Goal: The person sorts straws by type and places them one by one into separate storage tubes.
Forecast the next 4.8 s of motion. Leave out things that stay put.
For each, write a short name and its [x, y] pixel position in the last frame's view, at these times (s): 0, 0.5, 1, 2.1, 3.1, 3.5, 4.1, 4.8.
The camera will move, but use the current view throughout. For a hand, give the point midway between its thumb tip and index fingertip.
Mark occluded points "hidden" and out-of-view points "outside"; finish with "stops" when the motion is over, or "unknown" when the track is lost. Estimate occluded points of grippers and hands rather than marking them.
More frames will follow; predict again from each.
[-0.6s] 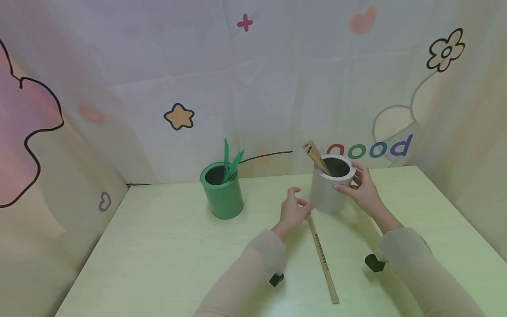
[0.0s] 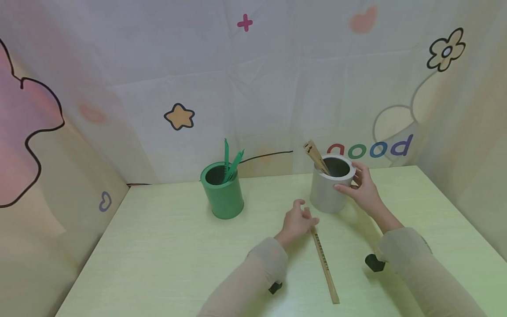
brown paper-wrapped straw: [322, 254] [322, 254] [323, 255] [315, 256] [312, 245] [320, 225] [303, 143] [302, 152]
left hand: [310, 206] [312, 212] [316, 217] [314, 222] [314, 208] [321, 189] [298, 136] [292, 144]

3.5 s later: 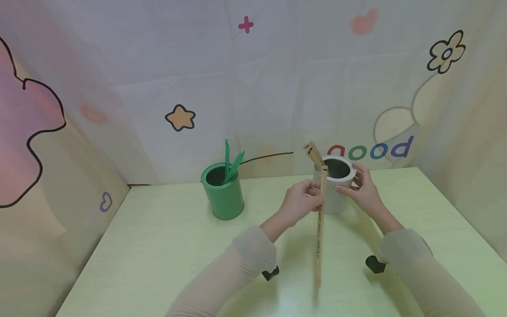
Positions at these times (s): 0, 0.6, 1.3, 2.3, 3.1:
brown paper-wrapped straw: [321, 226] [303, 145] [302, 153] [320, 166] [322, 168]
left hand: [322, 190] [299, 137] [292, 145] [315, 162] [314, 169]

